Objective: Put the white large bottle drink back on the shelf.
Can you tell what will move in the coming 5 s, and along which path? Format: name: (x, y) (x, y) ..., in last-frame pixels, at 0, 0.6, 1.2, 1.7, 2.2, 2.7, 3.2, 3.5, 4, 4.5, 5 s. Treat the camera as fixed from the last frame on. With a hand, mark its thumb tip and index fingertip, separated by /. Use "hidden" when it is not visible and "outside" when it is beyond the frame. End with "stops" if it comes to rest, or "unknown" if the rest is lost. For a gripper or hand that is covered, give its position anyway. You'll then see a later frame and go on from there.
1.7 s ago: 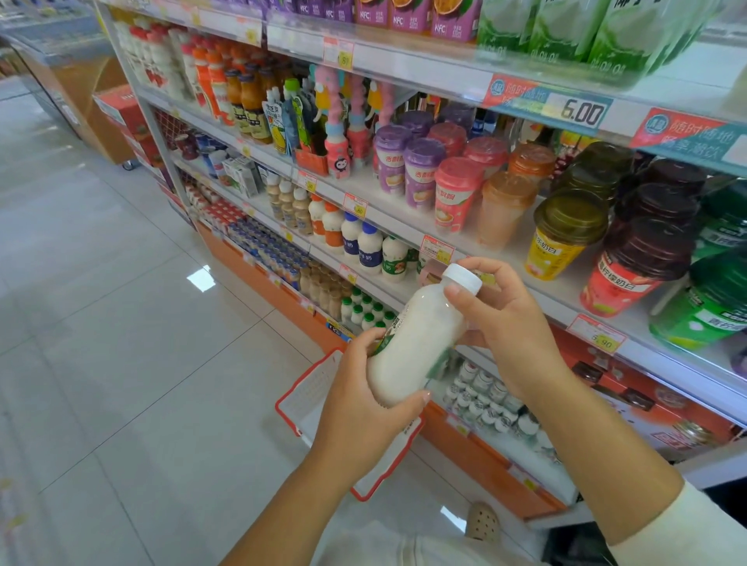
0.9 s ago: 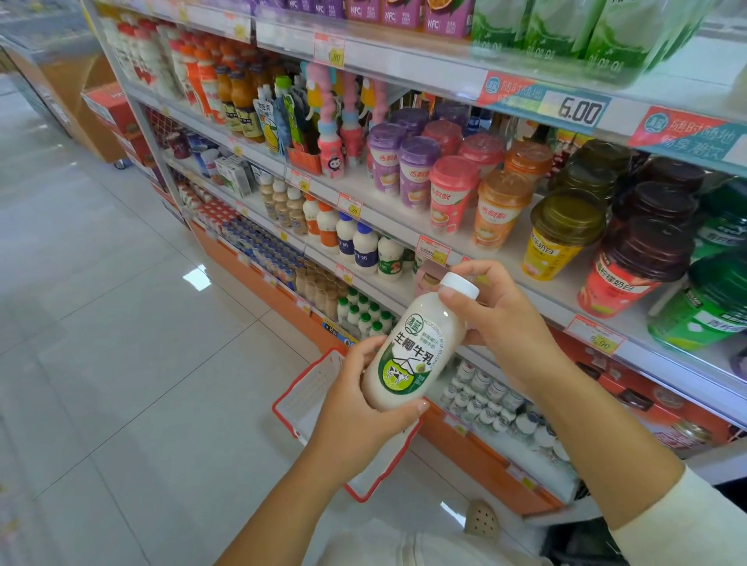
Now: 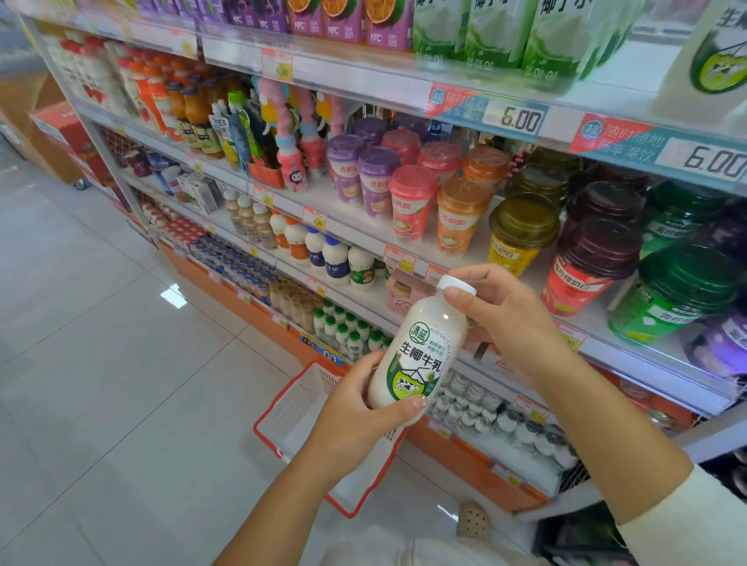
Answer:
white coconut milk bottle: (421, 351) (492, 279) outside outside outside stops
white coconut milk bottle: (712, 58) (712, 58) (712, 58) (712, 58) (712, 58) outside (520, 213) (457, 278) (437, 301) (447, 293) (438, 297)
left hand: (421, 405)/(409, 358) (497, 336)/(481, 280) (661, 32)/outside outside outside outside (549, 273)/(533, 168) (479, 335)/(456, 243) (459, 360)/(436, 272) (473, 350)/(429, 262) (459, 352)/(426, 282)
right hand: (446, 287)/(446, 279) (525, 218)/(530, 197) outside outside outside outside (571, 116)/(570, 84) (484, 200)/(482, 189) (459, 226)/(454, 212) (470, 215)/(464, 206) (459, 224)/(461, 214)

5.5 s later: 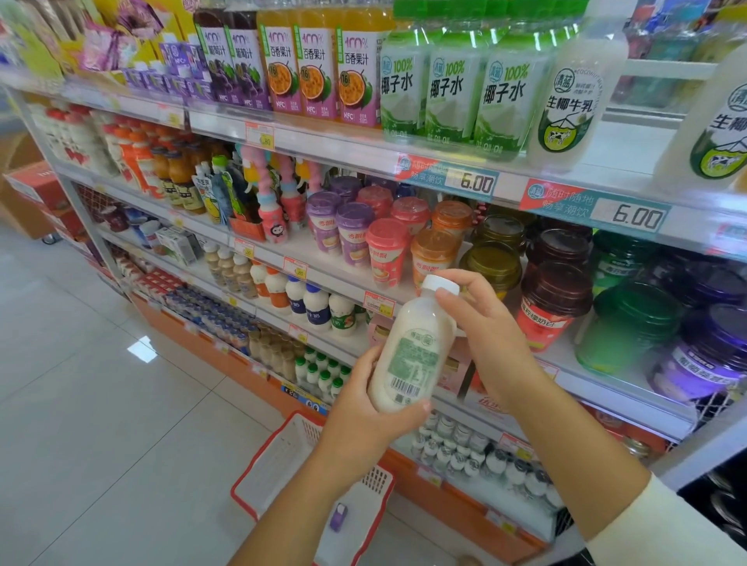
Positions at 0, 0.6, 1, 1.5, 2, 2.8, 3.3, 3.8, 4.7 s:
white coconut milk bottle: (414, 348) (420, 345) (441, 351) (475, 332) (678, 108) (663, 79) (656, 97) stops
white coconut milk bottle: (717, 123) (717, 123) (717, 123) (717, 123) (717, 123) (717, 123) (717, 123) outside (447, 311)
left hand: (431, 401)/(403, 343) (439, 400)/(402, 339) (449, 410)/(434, 357) (488, 395)/(466, 332) (616, 113)/(589, 62) (621, 30)/outside (615, 52)/outside (626, 48)/outside (475, 378)/(445, 288)
right hand: (437, 288)/(431, 278) (451, 288)/(442, 274) (474, 292)/(466, 279) (509, 274)/(512, 265) (732, 13)/outside outside (701, 33)/outside outside (465, 237)/(462, 221)

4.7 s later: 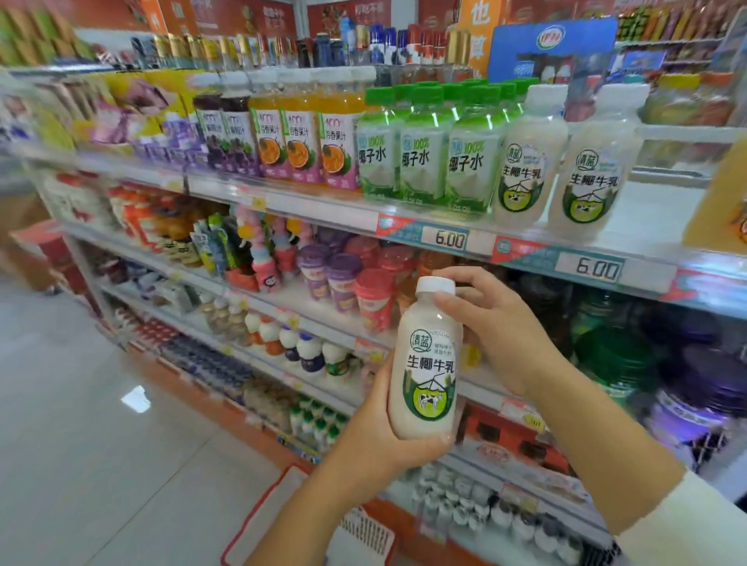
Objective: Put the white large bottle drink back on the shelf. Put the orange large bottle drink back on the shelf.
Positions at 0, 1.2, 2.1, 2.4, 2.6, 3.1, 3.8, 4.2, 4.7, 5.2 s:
white coconut milk bottle: (426, 364) (348, 405) (356, 409) (378, 407) (411, 401) (589, 284) (691, 158) (679, 172) (683, 166) (683, 166)
orange mango pomelo drink bottle: (724, 198) (724, 198) (724, 198) (724, 198) (724, 198) (724, 198) (724, 198) (724, 198) outside (671, 264)
left hand: (452, 434)/(420, 344) (349, 474)/(332, 408) (368, 481)/(323, 389) (374, 475)/(371, 417) (409, 470)/(400, 406) (601, 351)/(573, 272) (617, 118)/(634, 64) (618, 120)/(633, 69) (635, 125)/(654, 53) (699, 338)/(653, 256)
right hand: (434, 296)/(431, 281) (367, 341)/(371, 329) (385, 346)/(391, 336) (408, 348)/(404, 329) (442, 341)/(439, 320) (641, 226)/(649, 184) (696, 108)/(711, 66) (688, 120)/(683, 80) outside (718, 169)/(727, 147)

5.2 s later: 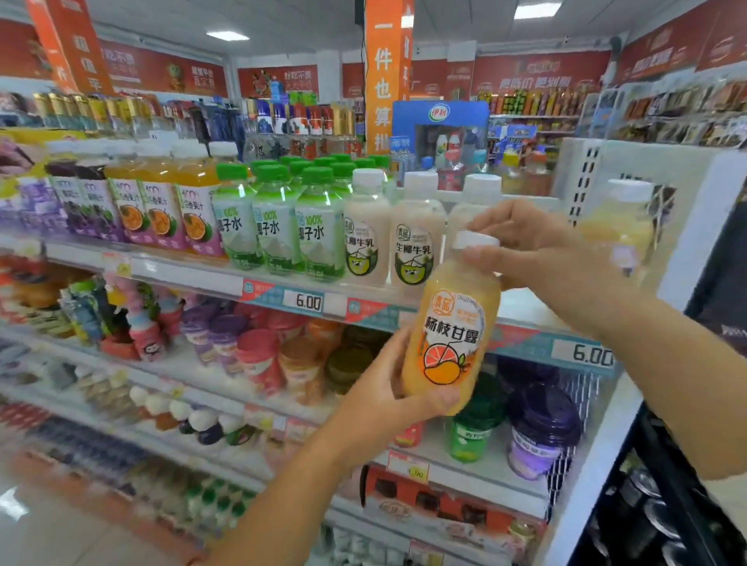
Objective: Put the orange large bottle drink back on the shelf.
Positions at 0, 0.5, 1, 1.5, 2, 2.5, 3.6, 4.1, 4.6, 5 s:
orange mango pomelo drink bottle: (453, 327) (319, 464) (279, 477) (279, 463) (290, 470) (291, 471) (354, 459) (517, 317) (536, 237) (531, 241)
left hand: (461, 397)/(441, 320) (339, 547)/(323, 463) (305, 554)/(258, 454) (295, 523)/(255, 434) (299, 540)/(274, 461) (278, 537)/(281, 467) (354, 537)/(327, 437) (460, 330)/(459, 265) (487, 203)/(500, 160) (486, 207)/(498, 169)
right hand: (461, 251)/(467, 233) (331, 387)/(330, 374) (284, 387)/(290, 378) (290, 398)/(301, 380) (313, 402)/(316, 388) (328, 402)/(329, 378) (375, 397)/(391, 389) (522, 261)/(514, 230) (535, 183)/(532, 153) (533, 191)/(529, 163)

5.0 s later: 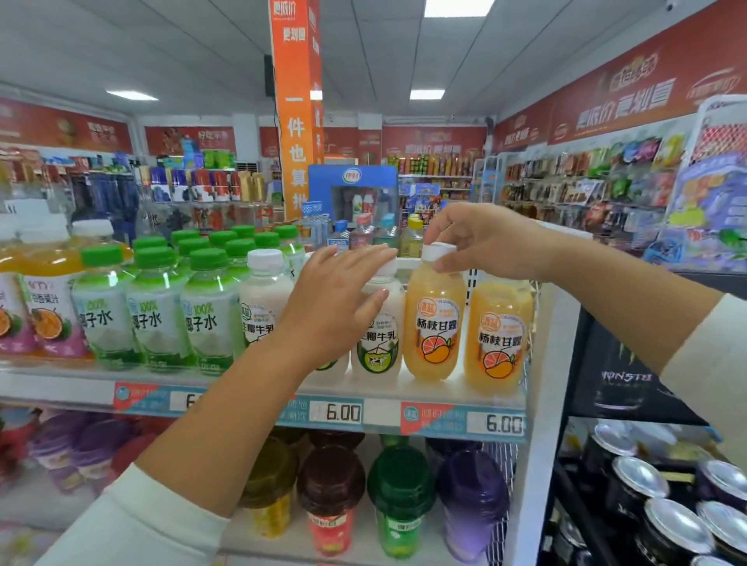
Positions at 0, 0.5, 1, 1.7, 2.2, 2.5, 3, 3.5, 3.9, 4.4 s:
orange mango pomelo drink bottle: (498, 328) (498, 328) (518, 302) outside outside outside outside outside outside outside
left hand: (386, 287)/(395, 248) (423, 286)/(428, 239) (440, 297)/(438, 250) outside outside outside outside outside outside outside
right hand: (428, 269)/(421, 244) (496, 288)/(464, 256) (517, 236)/(522, 207) (265, 508)/(262, 487) outside/(187, 556) outside/(180, 558) outside/(231, 541) (236, 565)/(251, 554) outside/(262, 546) (303, 564)/(315, 520)

